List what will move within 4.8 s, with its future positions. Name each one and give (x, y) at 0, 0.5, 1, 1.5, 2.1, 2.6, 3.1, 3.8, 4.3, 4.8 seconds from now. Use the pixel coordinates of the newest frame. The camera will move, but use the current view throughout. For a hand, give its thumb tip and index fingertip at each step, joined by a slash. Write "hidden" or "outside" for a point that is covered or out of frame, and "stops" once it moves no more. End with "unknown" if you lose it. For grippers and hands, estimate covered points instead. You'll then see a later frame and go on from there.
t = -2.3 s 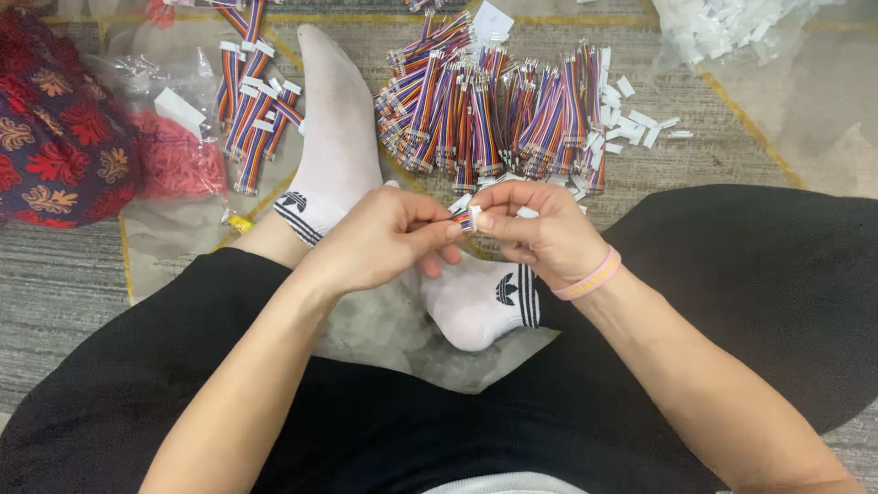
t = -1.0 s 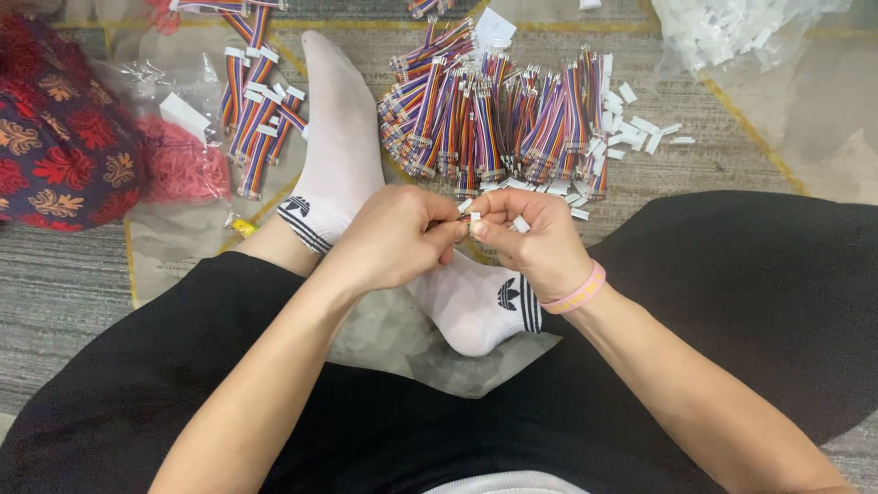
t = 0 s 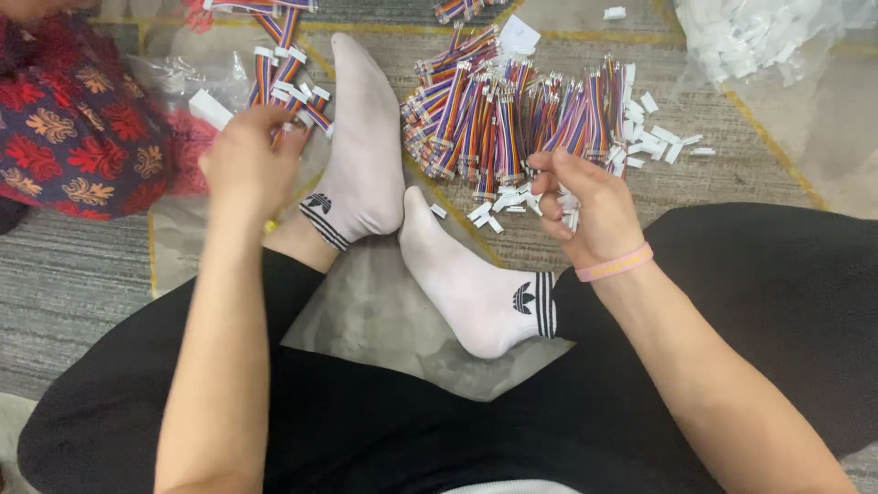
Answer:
small white connector housing: (372, 156) (308, 120) stops
multicolored ribbon cable: hidden (442, 105) (485, 153) (464, 185) (474, 225) (479, 244) (462, 222) (477, 238) (464, 244) (457, 246)
small white connector housing: hidden hidden hidden hidden hidden hidden (520, 184) (507, 211) (502, 224) (501, 224)
handful of white connector housings: (568, 210) (533, 222) (530, 229) (540, 221) (554, 209) (549, 213) (545, 217) (550, 215) hidden hidden
left hand: (297, 140)/(291, 124) (433, 133)/(420, 130) (491, 206)/(496, 176) (465, 167)/(481, 166) (486, 197)/(500, 189) (503, 211)/(511, 217) (478, 194)/(490, 191) (491, 234)/(504, 231) (480, 243)/(485, 250) (484, 239)/(484, 248)
right hand: (559, 148)/(537, 156) (504, 175)/(488, 179) (487, 197)/(479, 196) (477, 235)/(471, 240) (513, 167)/(500, 184) (502, 180)/(490, 180) (526, 182)/(505, 147) (512, 217)/(499, 183) (518, 227)/(505, 222) (516, 228)/(504, 214)

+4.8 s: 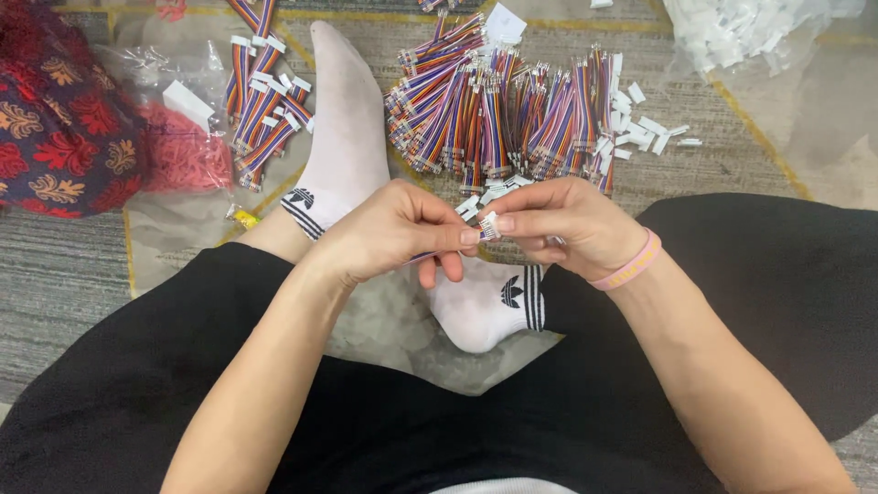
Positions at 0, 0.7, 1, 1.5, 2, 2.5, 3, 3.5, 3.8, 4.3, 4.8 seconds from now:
multicolored ribbon cable: (446, 247) (462, 226) (466, 225) (466, 224) (465, 229) (459, 227) (462, 224) (264, 145) (274, 144) stops
small white connector housing: (490, 224) (487, 216) (483, 220) (484, 216) (481, 225) (479, 222) (484, 220) (371, 162) (292, 121) stops
multicolored ribbon cable: hidden hidden hidden hidden hidden hidden hidden hidden hidden (465, 167) (443, 173)
handful of white connector housings: hidden (540, 214) (534, 218) (535, 219) (530, 223) (531, 223) (530, 224) (556, 211) (532, 218) (503, 219) hidden
left hand: (473, 241)/(473, 250) (468, 229)/(469, 240) (467, 233)/(467, 242) (459, 232)/(466, 249) (458, 231)/(456, 253) (455, 235)/(457, 251) (464, 233)/(461, 254) (251, 131)/(230, 98) (433, 172)/(416, 146) (464, 218)/(476, 196) (469, 190)/(477, 208)
right hand: (505, 229)/(493, 215) (494, 226)/(490, 210) (486, 228)/(484, 213) (485, 224)/(484, 211) (482, 232)/(481, 217) (483, 228)/(480, 216) (485, 225)/(482, 214) (550, 154)/(528, 158) (515, 178)/(501, 171) (479, 179)/(471, 197) (467, 215)/(471, 236)

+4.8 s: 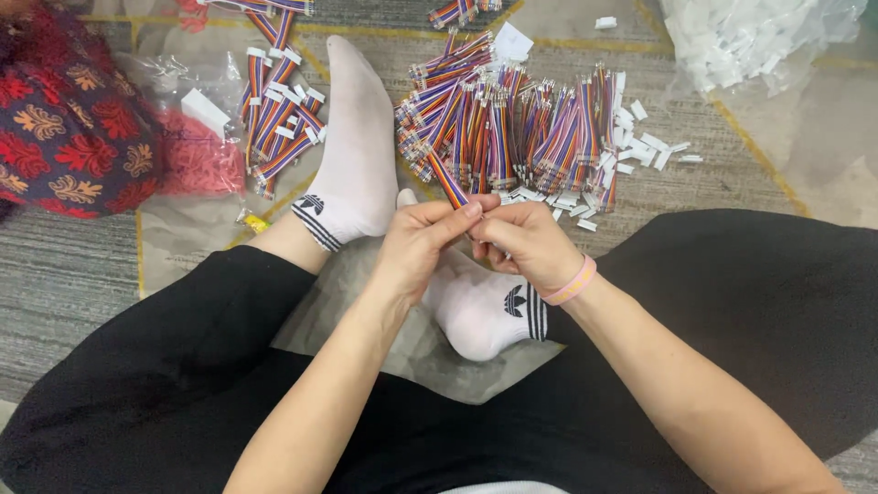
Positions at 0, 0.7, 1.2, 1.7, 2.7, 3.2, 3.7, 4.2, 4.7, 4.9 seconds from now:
multicolored ribbon cable: (451, 188) (425, 202) (462, 260) (468, 240) (508, 230) (505, 228) (461, 252) (457, 252) (475, 243) (478, 243)
small white connector housing: hidden hidden hidden hidden (509, 208) (508, 222) (503, 232) (500, 232) (494, 236) (494, 238)
handful of white connector housings: hidden hidden hidden (533, 236) (544, 233) (547, 241) (550, 249) (546, 241) (542, 233) (540, 229)
left hand: (476, 205)/(484, 222) (414, 157)/(433, 148) (486, 229)/(493, 238) (490, 215)/(494, 220) (498, 237)/(509, 233) (493, 238)/(502, 229) (481, 252)/(486, 256) (480, 251)/(481, 255) stops
right hand: (473, 229)/(477, 249) (469, 247)/(470, 266) (498, 195)/(476, 202) (509, 175)/(481, 186) (519, 203)/(512, 185) (513, 239)/(502, 220) (513, 242)/(502, 228) (510, 244)/(503, 229) (504, 242)/(497, 226) (500, 244)/(494, 230)

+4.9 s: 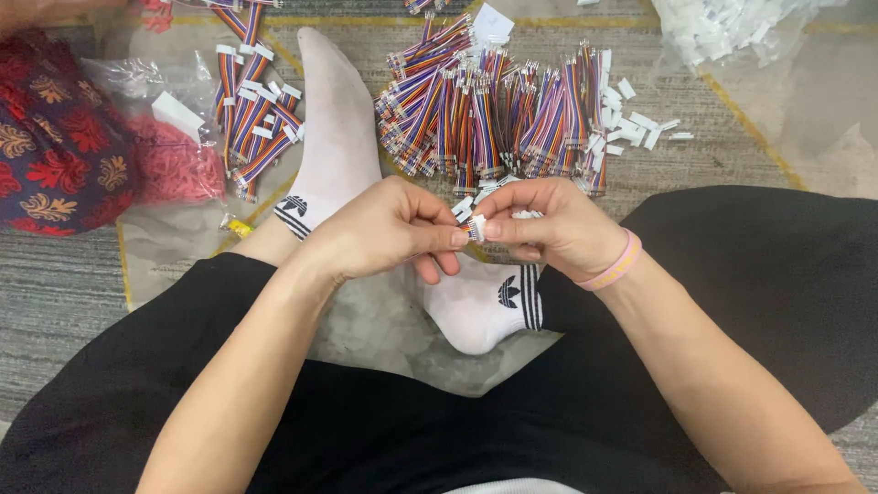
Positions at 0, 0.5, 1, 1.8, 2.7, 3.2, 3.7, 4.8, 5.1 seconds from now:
multicolored ribbon cable: (457, 235) (464, 231) (455, 230) (453, 230) (257, 155) stops
small white connector housing: (477, 228) (481, 217) (475, 220) (470, 225) (281, 131) stops
multicolored ribbon cable: hidden hidden hidden hidden (410, 114) (435, 162) (439, 174) (464, 248) (463, 251)
handful of white connector housings: (527, 215) (528, 215) (523, 218) (513, 226) (511, 225) (499, 229) hidden hidden hidden
left hand: (458, 243)/(461, 250) (464, 244)/(472, 253) (455, 242)/(459, 263) (449, 240)/(450, 261) (413, 143)/(399, 134) (459, 210)/(448, 161) (459, 191)/(473, 206) (480, 219)/(490, 221) (481, 221)/(488, 228)
right hand: (486, 234)/(480, 219) (481, 225)/(479, 213) (478, 228)/(475, 216) (468, 232)/(467, 219) (479, 182)/(472, 186) (465, 188)/(458, 202) (465, 217)/(466, 235) (463, 191)/(460, 196) (471, 198)/(463, 198)

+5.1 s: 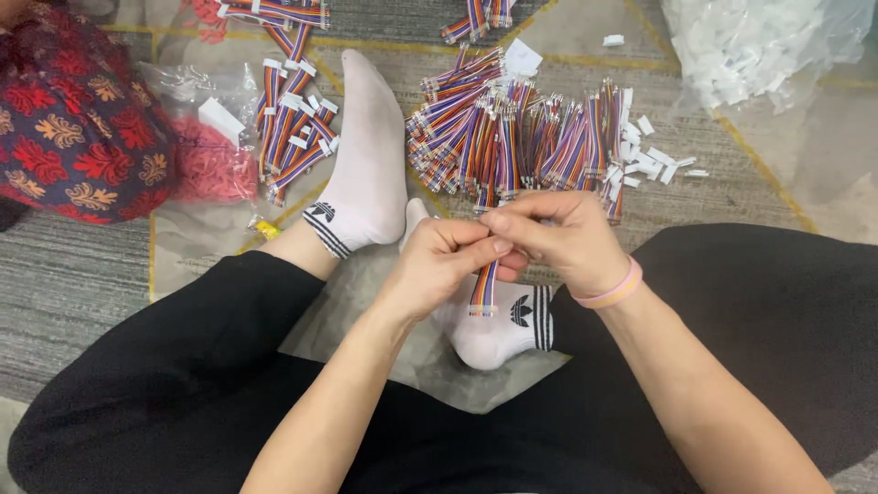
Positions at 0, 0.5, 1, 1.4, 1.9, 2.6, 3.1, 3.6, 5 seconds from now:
multicolored ribbon cable: (487, 270) (470, 249) (473, 241) (477, 239) (484, 247) (466, 232) (475, 245) (476, 252) (480, 235)
small white connector housing: hidden (520, 222) (499, 225) (504, 226) (503, 235) (521, 213) (513, 224) (504, 236) (493, 228)
handful of white connector housings: hidden (538, 237) (544, 225) (549, 227) (541, 243) (552, 243) (546, 248) (541, 256) (533, 234)
left hand: (507, 243)/(512, 251) (490, 223)/(499, 223) (486, 235)/(493, 238) (486, 234)/(493, 239) (493, 248)/(504, 245) (468, 232)/(475, 235) (482, 245)/(490, 250) (482, 253)/(487, 263) (483, 243)/(487, 258)
right hand: (499, 221)/(490, 221) (526, 228)/(505, 185) (517, 233)/(508, 214) (512, 227)/(506, 192) (510, 232)/(498, 217) (523, 217)/(519, 210) (519, 227)/(514, 218) (513, 241)/(501, 232) (492, 233)/(490, 223)

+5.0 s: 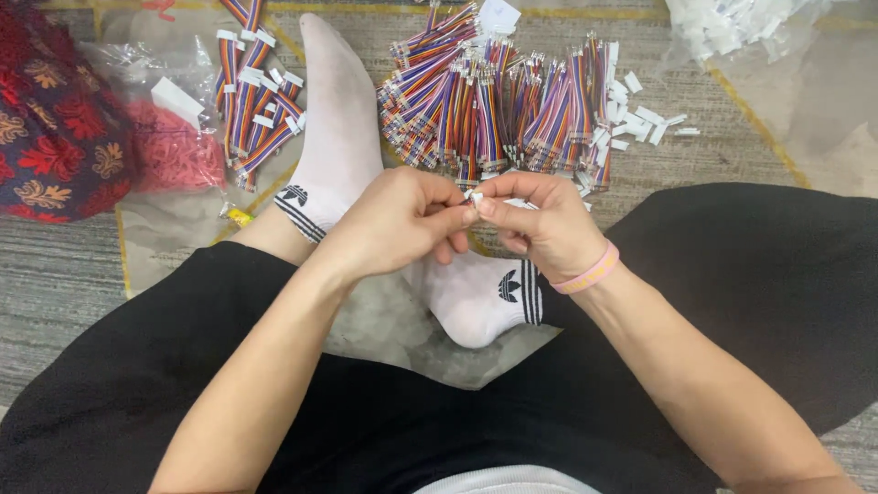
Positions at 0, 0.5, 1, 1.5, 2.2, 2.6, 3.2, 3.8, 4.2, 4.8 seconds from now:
multicolored ribbon cable: (464, 209) (466, 218) (464, 221) (464, 218) (466, 218) (471, 198) (476, 195) (469, 197) (281, 89) (281, 89)
small white connector housing: (477, 200) (480, 210) (479, 214) (479, 212) (482, 211) (495, 198) (495, 195) (487, 197) (258, 50) (258, 50)
left hand: (466, 217)/(472, 232) (460, 225)/(466, 244) (453, 224)/(457, 243) (458, 224)/(461, 244) (456, 221)/(462, 243) (466, 208)/(458, 210) (477, 211)/(467, 210) (473, 212)/(465, 214) (409, 149)/(395, 124) (464, 176)/(459, 193)
right hand: (476, 205)/(475, 195) (482, 216)/(480, 206) (479, 221)/(477, 210) (479, 219)/(477, 209) (481, 213)/(477, 204) (504, 200)/(499, 189) (500, 200)/(497, 187) (483, 199)/(482, 186) (511, 165)/(507, 182) (469, 186)/(461, 197)

